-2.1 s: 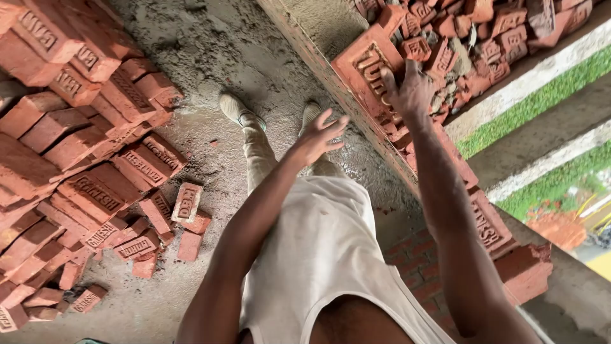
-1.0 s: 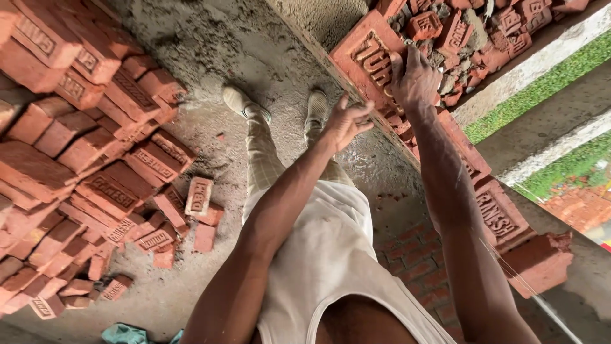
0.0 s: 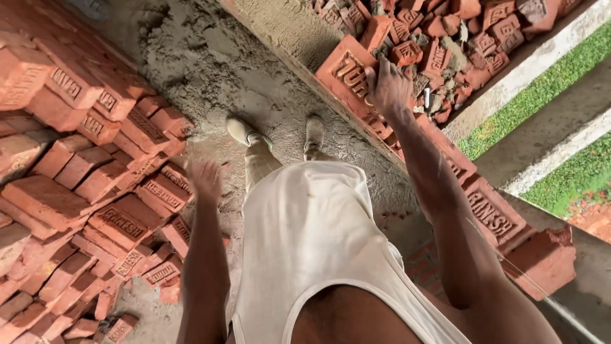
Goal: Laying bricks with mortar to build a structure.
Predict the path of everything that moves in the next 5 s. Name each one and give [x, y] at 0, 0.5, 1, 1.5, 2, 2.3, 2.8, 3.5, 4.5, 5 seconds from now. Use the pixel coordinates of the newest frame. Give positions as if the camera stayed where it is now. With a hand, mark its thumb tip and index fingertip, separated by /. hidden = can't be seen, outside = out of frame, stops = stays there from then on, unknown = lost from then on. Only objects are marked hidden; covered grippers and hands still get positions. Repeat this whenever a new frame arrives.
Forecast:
red brick stamped TUHUN: [355, 78] [357, 79] [360, 94] [361, 95] [352, 91] [352, 86] [347, 76] [411, 200] stops
red GANESH brick with chipped end: [43, 203] [43, 203] [43, 203] [43, 203] [43, 203] [43, 203] [43, 203] [43, 203] [43, 203] [45, 293]
left hand: [184, 164]/[205, 163] [194, 198]/[209, 195] [213, 188]/[215, 186] [199, 235]/[208, 233] [198, 209]/[204, 213] [202, 160]/[200, 153] [225, 178]/[221, 179] [255, 196]/[253, 196] [188, 256]/[182, 266] [164, 251]/[137, 272]
right hand: [371, 67]/[381, 61] [370, 79]/[382, 78] [375, 95]/[380, 83] [379, 98]/[377, 77] [368, 94]/[371, 66] [368, 91]/[370, 76] [361, 69]/[367, 45] [353, 59]/[359, 27] unknown

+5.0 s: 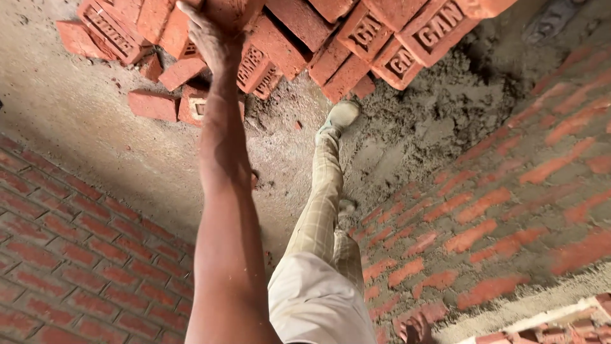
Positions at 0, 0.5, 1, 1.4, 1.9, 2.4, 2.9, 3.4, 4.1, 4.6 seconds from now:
red GANESH brick with chipped end: [229, 11] outside [508, 235] outside outside outside outside [580, 295] [586, 269] [595, 254]
left hand: [241, 34]/[178, 3] [243, 7]/outside [372, 166]/[368, 151] [474, 293]/[472, 281] [564, 323]/[554, 293] outside/[585, 313] [518, 329]/[527, 273] [472, 272]/[464, 231] [486, 251]/[476, 216] [530, 249]/[530, 219]

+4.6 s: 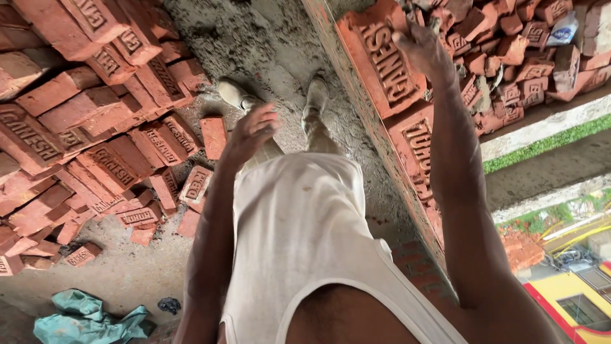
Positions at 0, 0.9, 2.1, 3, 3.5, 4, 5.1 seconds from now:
red GANESH brick with chipped end: [384, 59] [383, 62] [401, 116] stops
red brick stamped GANESH: hidden hidden hidden [65, 134] [52, 128] [20, 144] [246, 98]
left hand: [276, 127]/[271, 106] [222, 168]/[219, 168] [235, 182]/[233, 177] [123, 159]/[129, 163] [91, 132]/[38, 133] [64, 129]/[52, 157] [262, 168]/[230, 118]
right hand: [398, 38]/[398, 42] [399, 42]/[400, 47] [383, 72]/[389, 34] [357, 232]/[382, 232] [367, 275]/[385, 264] unknown

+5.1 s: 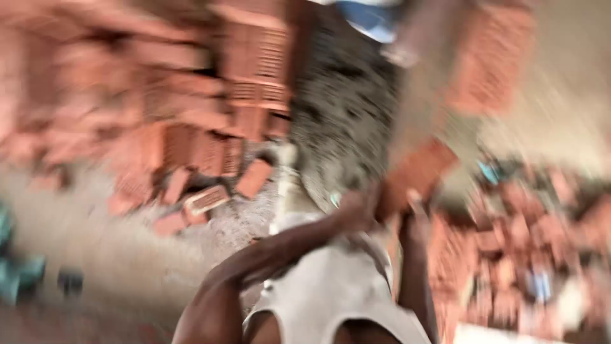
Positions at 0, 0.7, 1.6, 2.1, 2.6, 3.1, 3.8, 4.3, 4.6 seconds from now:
red brick stamped GANESH: [417, 177] [517, 217] [486, 171] [501, 145] [505, 142] [497, 140] [502, 121] [506, 121] [498, 140]
left hand: [383, 232]/[377, 178] [353, 244]/[343, 212] [290, 228]/[282, 226] [454, 159]/[443, 141] [489, 163]/[469, 139] [482, 163]/[462, 137] [332, 163]/[324, 163] [326, 171]/[318, 167] [341, 150]/[334, 143]
right hand: [409, 203]/[427, 186] [488, 211]/[549, 193] [484, 178]/[513, 168] [498, 157]/[523, 141] [507, 150]/[533, 137] [501, 151]/[528, 138] [475, 152]/[529, 132] [474, 150]/[532, 132] [473, 170]/[516, 154]

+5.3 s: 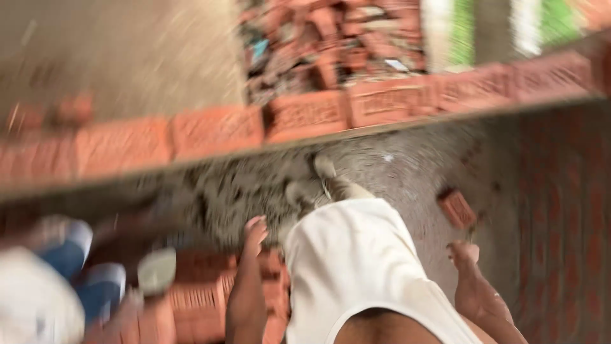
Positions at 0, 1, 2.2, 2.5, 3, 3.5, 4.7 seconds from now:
thin mason's string line: hidden hidden [529, 115] [506, 110] [575, 59] outside hidden
left hand: [265, 219]/[262, 214] [327, 181]/[323, 182] [421, 200]/[411, 201] [418, 203]/[407, 205] [425, 161]/[410, 162] [398, 192]/[394, 195] [404, 178]/[393, 179]
right hand: [442, 229]/[450, 232] [494, 171]/[492, 168] [524, 161]/[519, 159] [535, 133]/[526, 127] [553, 59]/[540, 65] outside [609, 67]/[596, 71]

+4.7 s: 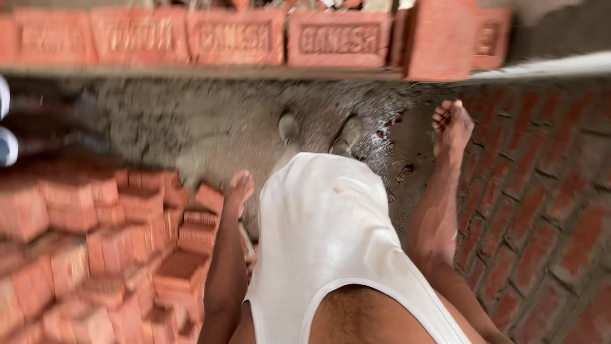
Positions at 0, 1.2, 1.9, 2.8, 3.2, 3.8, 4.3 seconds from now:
broken red half brick: [441, 40] [441, 40] [441, 40] [385, 38] [380, 159] [298, 279] [292, 275]
left hand: [246, 173]/[246, 170] [225, 178]/[227, 177] [234, 185]/[235, 184] [263, 129]/[263, 130] [293, 150]/[297, 140] [262, 152]/[264, 144] [280, 167]/[281, 166]
right hand: [459, 102]/[447, 104] [410, 55]/[405, 64] [397, 75]/[401, 70] [353, 66]/[408, 24] [352, 184]/[388, 157] [281, 278]/[308, 281] [281, 270]/[297, 275]

